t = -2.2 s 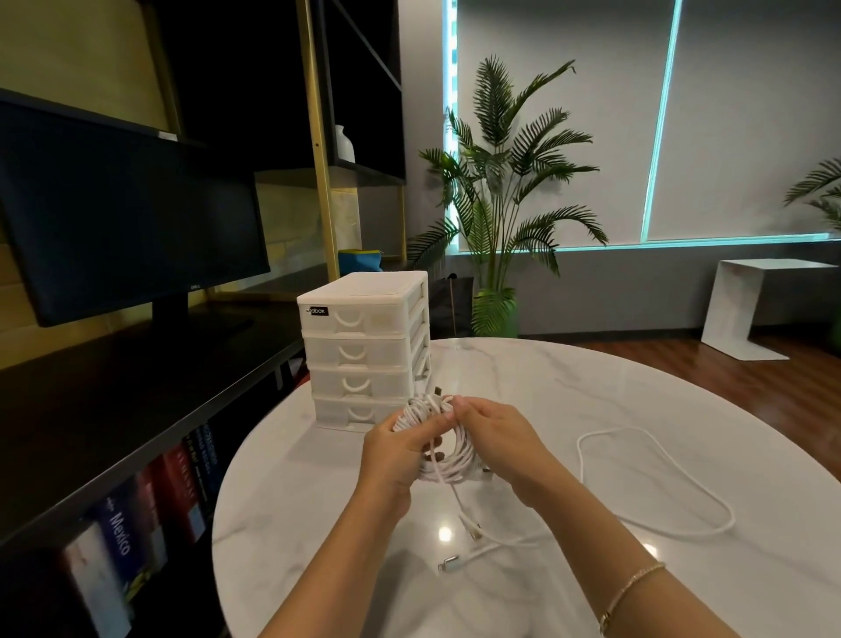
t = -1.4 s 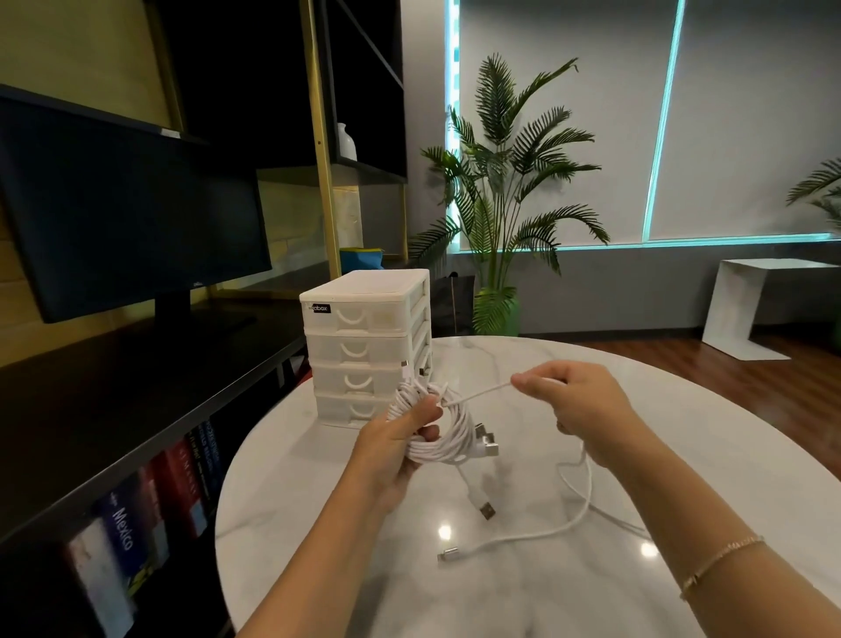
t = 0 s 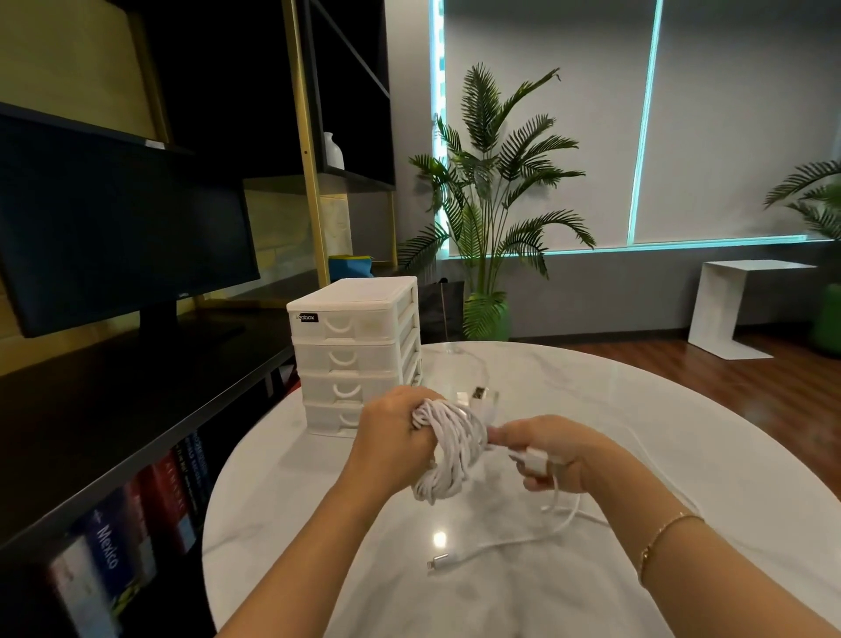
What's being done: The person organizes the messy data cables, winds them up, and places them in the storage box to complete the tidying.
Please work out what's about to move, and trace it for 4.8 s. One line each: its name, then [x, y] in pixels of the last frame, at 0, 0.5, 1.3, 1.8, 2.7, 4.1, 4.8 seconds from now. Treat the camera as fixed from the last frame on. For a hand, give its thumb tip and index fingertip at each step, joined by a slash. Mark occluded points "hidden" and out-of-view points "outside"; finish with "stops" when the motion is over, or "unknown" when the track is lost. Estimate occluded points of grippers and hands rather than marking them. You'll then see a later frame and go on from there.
bundle of white data cables: [447, 447] [430, 439] [413, 435] [394, 420] [383, 418] [404, 410] [382, 428]
left hand: [437, 407]/[448, 401] [409, 426]/[417, 437] [424, 416]/[437, 390] [402, 408]/[419, 386] [396, 398]/[399, 372] [413, 387]/[419, 359] [405, 411]/[405, 384]
right hand: [485, 435]/[492, 453] [428, 452]/[421, 431] [480, 477]/[462, 470] [595, 469]/[644, 513] [637, 508]/[659, 507] [463, 448]/[469, 474] [538, 426]/[580, 412]

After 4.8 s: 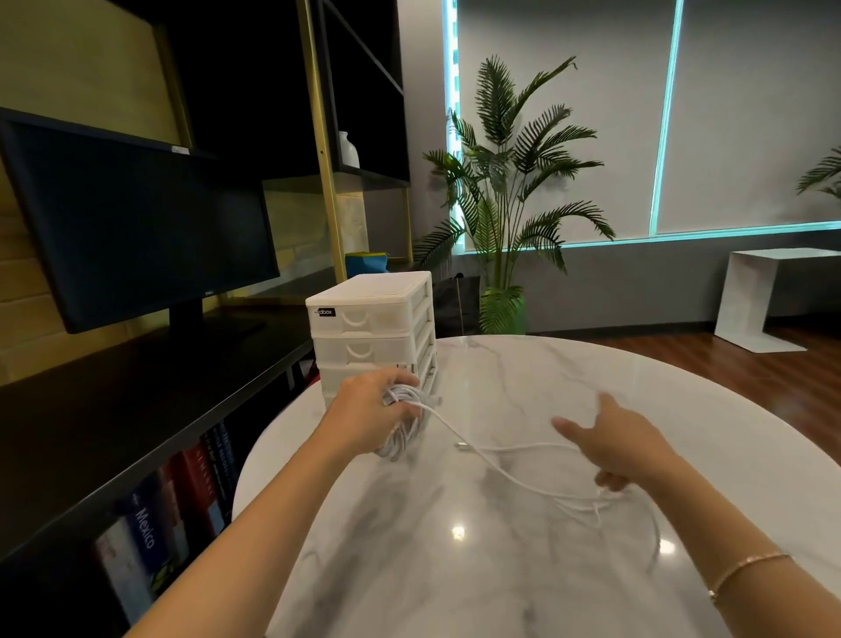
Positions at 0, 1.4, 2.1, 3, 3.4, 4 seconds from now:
bundle of white data cables: [398, 417] [396, 394] [379, 405] [450, 431] [433, 412] [392, 392]
left hand: [420, 400]/[420, 375] [393, 361]/[393, 368] [364, 384]/[361, 396] [456, 407]/[445, 407] [443, 412]/[432, 400] [401, 394]/[390, 380]
right hand: [551, 416]/[593, 402] [519, 446]/[544, 489] [521, 411]/[523, 367] [470, 439]/[486, 459] [549, 518]/[575, 529] [621, 491]/[661, 495]

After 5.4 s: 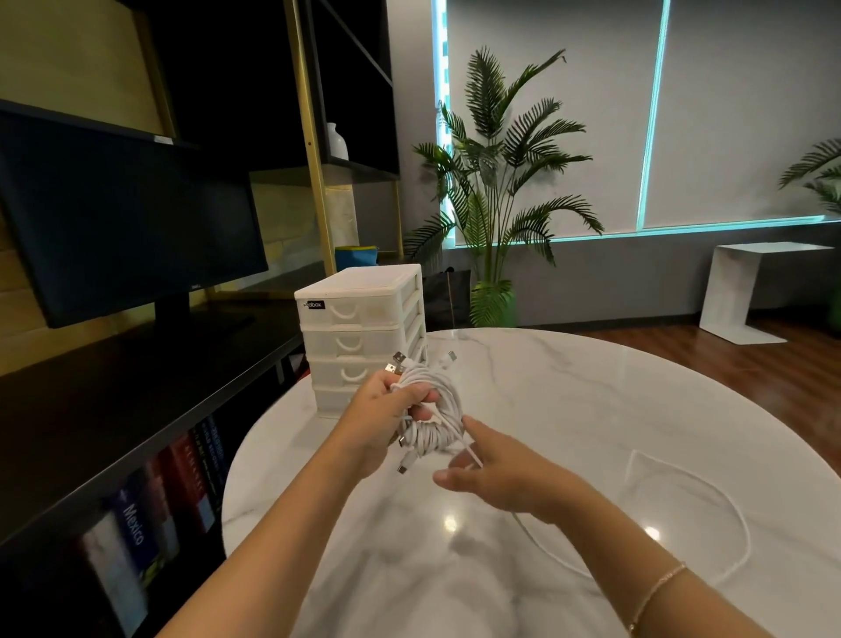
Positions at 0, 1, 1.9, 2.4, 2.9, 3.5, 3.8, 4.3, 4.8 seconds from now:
bundle of white data cables: [428, 410] [453, 434] [467, 426] [445, 434] [449, 415] [422, 408] [373, 394] [428, 415] [452, 456]
left hand: [425, 384]/[415, 385] [473, 422]/[450, 393] [488, 414]/[490, 413] [454, 443]/[434, 408] [466, 433]/[450, 408] [438, 411]/[429, 405] [389, 397]/[376, 390] [423, 399]/[406, 384] [470, 430]/[454, 418]
right hand: [426, 479]/[441, 431] [477, 448]/[477, 458] [468, 423]/[470, 449] [507, 491]/[516, 482] [587, 484]/[648, 535] [707, 394]/[691, 448] [712, 427]/[656, 471] [436, 454]/[463, 407] [495, 355]/[498, 366]

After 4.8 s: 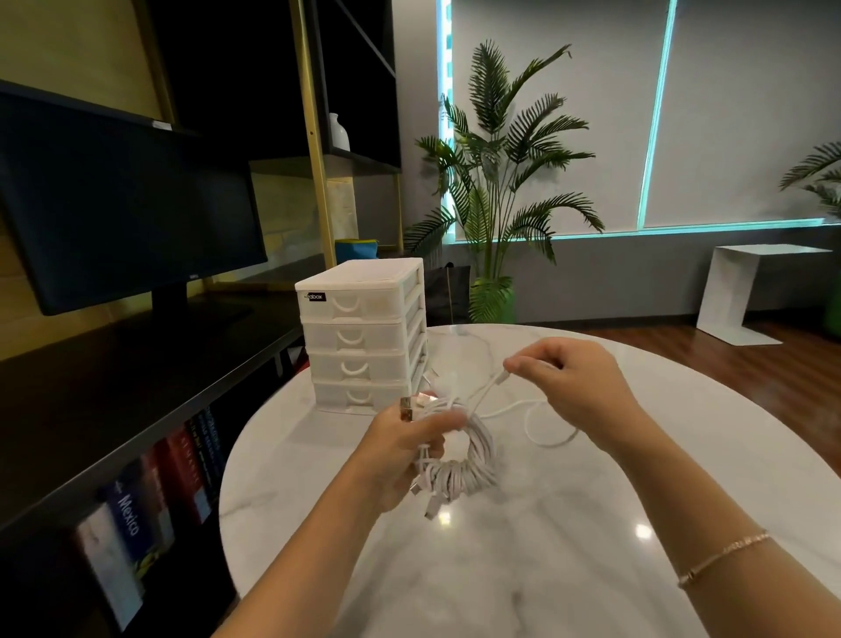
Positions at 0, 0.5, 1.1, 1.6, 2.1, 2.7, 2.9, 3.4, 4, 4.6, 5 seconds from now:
bundle of white data cables: [456, 454] [475, 436] [452, 426] [445, 431] [423, 410] [392, 395] [391, 394] [371, 424] [438, 452] [503, 431] [531, 445]
left hand: [475, 427]/[458, 416] [476, 419]/[476, 406] [459, 404]/[454, 397] [457, 415]/[438, 393] [434, 391]/[422, 373] [410, 394]/[395, 368] [412, 391]/[396, 363] [381, 401]/[375, 390] [449, 419]/[444, 412] [503, 425]/[503, 397] [518, 429]/[491, 346]
right hand: [501, 352]/[504, 363] [491, 441]/[487, 447] [452, 427]/[460, 428] [498, 467]/[494, 471] [597, 488]/[592, 486] [619, 482]/[639, 492] [647, 511]/[658, 521] [629, 436]/[629, 440] [483, 434]/[481, 437] [512, 410]/[489, 410] [521, 414]/[514, 418]

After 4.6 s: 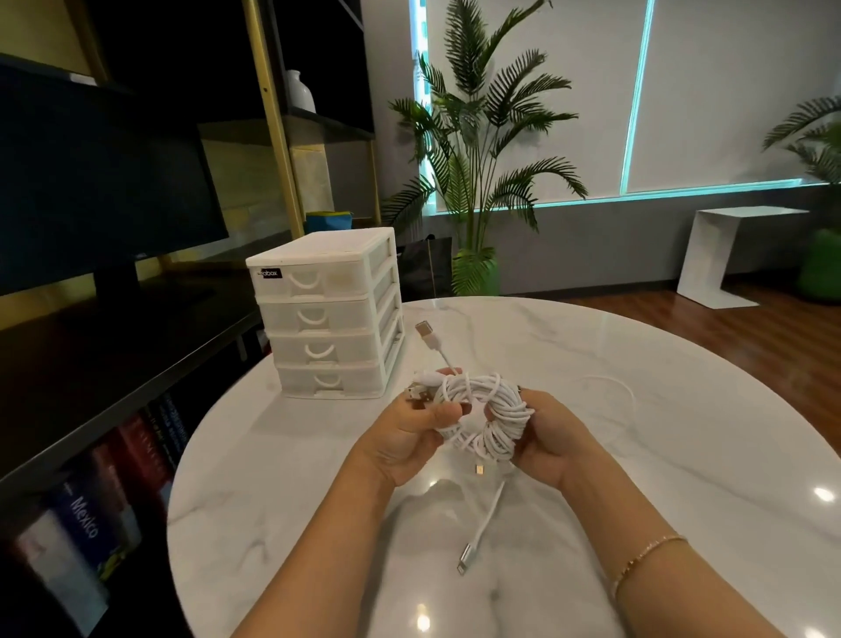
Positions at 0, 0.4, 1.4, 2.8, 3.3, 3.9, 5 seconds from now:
bundle of white data cables: [482, 416] [513, 428] [445, 428] [424, 390] [400, 390] [450, 420] [431, 425]
left hand: [480, 411]/[481, 378] [498, 412]/[466, 323] [450, 417]/[441, 402] [426, 369]/[427, 352] [404, 380]/[409, 358] [470, 418]/[456, 379] [427, 373]/[437, 397]
right hand: [492, 391]/[467, 393] [502, 394]/[494, 400] [458, 409]/[444, 402] [486, 433]/[502, 440] [534, 424]/[542, 451] [601, 302]/[628, 311] [475, 366]/[471, 325]

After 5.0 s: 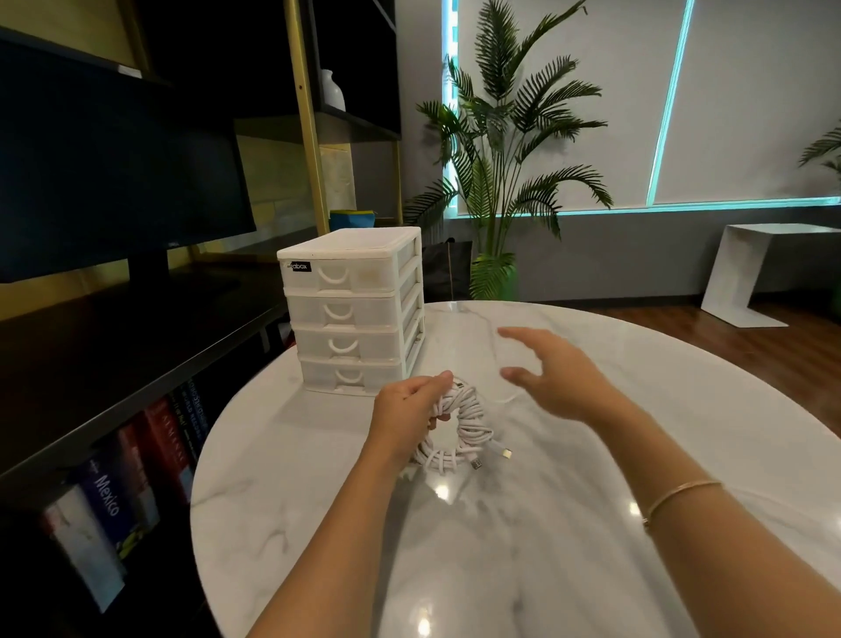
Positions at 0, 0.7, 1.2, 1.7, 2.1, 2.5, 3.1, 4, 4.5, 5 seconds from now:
bundle of white data cables: [451, 425] [455, 410] [434, 398] [441, 414] [439, 402] [419, 390] [414, 391] [463, 409] [433, 398] [446, 408]
left hand: [449, 373]/[458, 398] [454, 394]/[452, 376] [444, 388]/[426, 376] [459, 385]/[445, 371] [454, 400]/[441, 355] [429, 396]/[430, 363] [397, 402]/[420, 362] [470, 416]/[468, 382] [436, 391]/[430, 371] [462, 373]/[470, 377]
right hand: [497, 368]/[495, 326] [481, 417]/[468, 425] [450, 405]/[440, 401] [457, 399]/[456, 407] [478, 417]/[491, 422] [528, 414]/[518, 415] [568, 331]/[576, 344] [490, 423]/[501, 434] [457, 395]/[467, 377] [453, 392]/[446, 405]

